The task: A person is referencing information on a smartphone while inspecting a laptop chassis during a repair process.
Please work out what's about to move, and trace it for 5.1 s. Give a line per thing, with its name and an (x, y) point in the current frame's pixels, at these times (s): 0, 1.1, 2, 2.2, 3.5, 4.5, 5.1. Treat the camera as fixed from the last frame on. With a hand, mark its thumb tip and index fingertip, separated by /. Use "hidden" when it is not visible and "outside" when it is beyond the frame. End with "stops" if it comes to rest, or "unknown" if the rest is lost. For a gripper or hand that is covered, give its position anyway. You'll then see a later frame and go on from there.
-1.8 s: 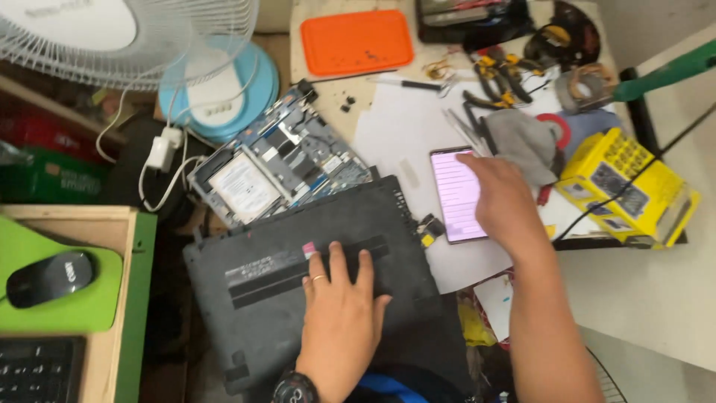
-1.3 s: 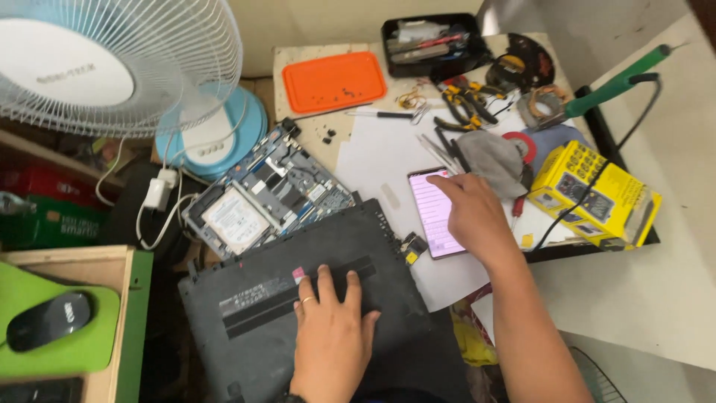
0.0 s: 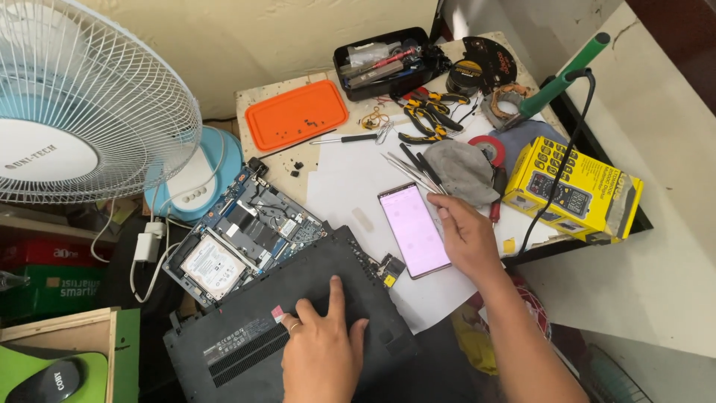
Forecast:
right hand: (443, 213)/(430, 198) (443, 213)/(430, 199) (441, 216)/(428, 200) (439, 217)/(426, 203) (457, 221)/(424, 221) (446, 220)/(418, 215) (455, 218)/(429, 198)

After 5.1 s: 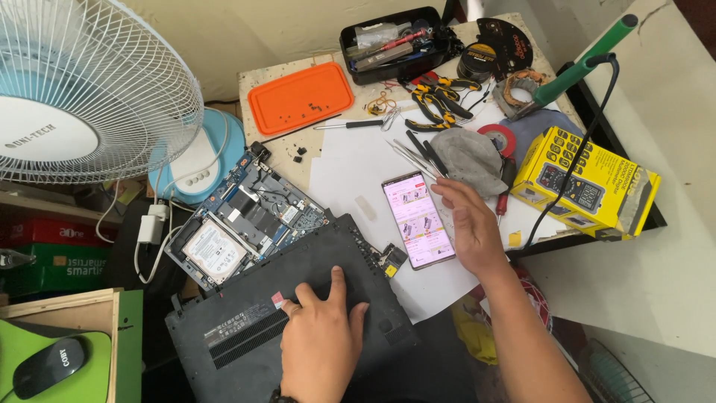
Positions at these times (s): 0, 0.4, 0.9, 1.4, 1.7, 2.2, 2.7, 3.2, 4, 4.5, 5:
right hand: (459, 210)/(434, 188) (457, 210)/(431, 191) (461, 214)/(426, 228) (452, 213)/(419, 209) (466, 211)/(426, 216) (459, 217)/(423, 228) (461, 213)/(424, 211) (468, 212)/(429, 214) (456, 220)/(420, 231) (450, 216)/(417, 222) (455, 217)/(418, 222)

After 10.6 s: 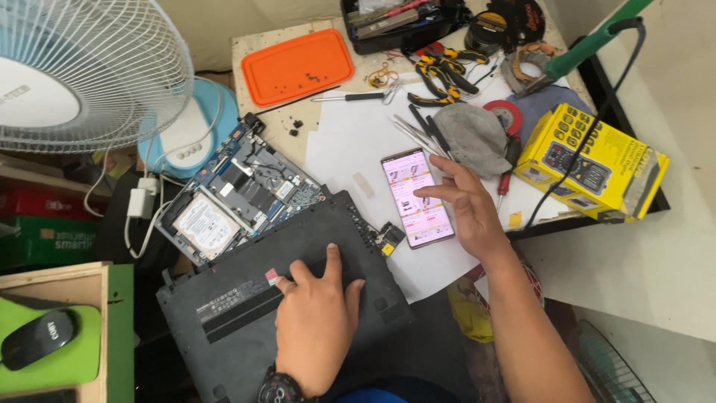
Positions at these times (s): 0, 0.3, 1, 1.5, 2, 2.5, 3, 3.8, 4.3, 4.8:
right hand: (461, 194)/(417, 193) (469, 192)/(423, 191) (459, 195)/(415, 191) (460, 194)/(416, 192) (464, 195)/(420, 190) (474, 187)/(433, 175) (476, 188)/(437, 170) (472, 187)/(433, 176) (464, 187)/(430, 172) (460, 183)/(431, 173)

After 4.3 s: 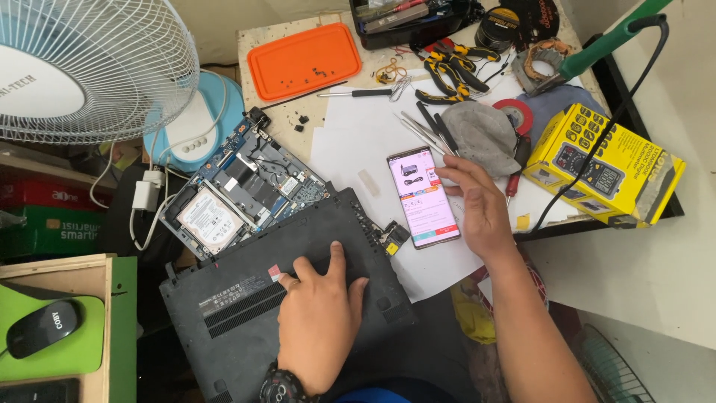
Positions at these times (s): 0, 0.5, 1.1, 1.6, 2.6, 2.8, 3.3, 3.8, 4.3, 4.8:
left hand: (363, 280)/(335, 244) (363, 281)/(335, 245) (363, 282)/(335, 244) (364, 282)/(335, 244) (363, 281)/(335, 245) (363, 281)/(335, 245) (363, 281)/(335, 245) (364, 281)/(334, 242) (356, 295)/(325, 258) (249, 318)/(241, 296)
right hand: (472, 188)/(437, 171) (469, 183)/(438, 172) (465, 184)/(439, 193) (469, 184)/(443, 169) (467, 184)/(440, 170) (468, 184)/(441, 170) (468, 183)/(440, 171) (461, 189)/(435, 177) (462, 188)/(445, 176) (345, 269)/(335, 255)

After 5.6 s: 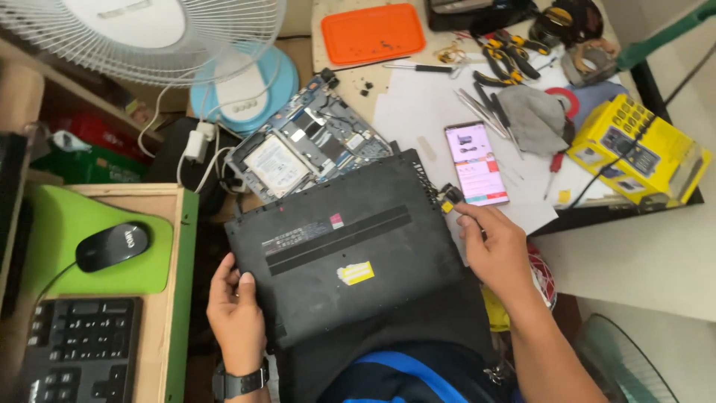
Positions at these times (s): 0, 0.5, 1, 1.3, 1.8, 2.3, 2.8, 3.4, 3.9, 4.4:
black laptop bottom cover: (345, 249) (345, 249) (346, 246) (314, 239) (348, 246) (346, 223) (345, 204) (339, 206) (350, 200) (350, 200)
left hand: (245, 278)/(229, 256) (241, 275)/(225, 256) (240, 275)/(224, 256) (237, 274)/(220, 255) (239, 271)/(223, 252) (231, 250)/(212, 232) (240, 229)/(223, 212) (258, 224)/(225, 206) (343, 223)/(334, 205) (390, 227)/(373, 197)
right hand: (468, 220)/(456, 208) (468, 236)/(459, 214) (465, 242)/(457, 214) (487, 225)/(476, 209) (469, 227)/(458, 209) (466, 233)/(458, 211) (451, 218)/(448, 199) (491, 183)/(508, 154) (509, 158)/(498, 136) (520, 153)/(501, 132)

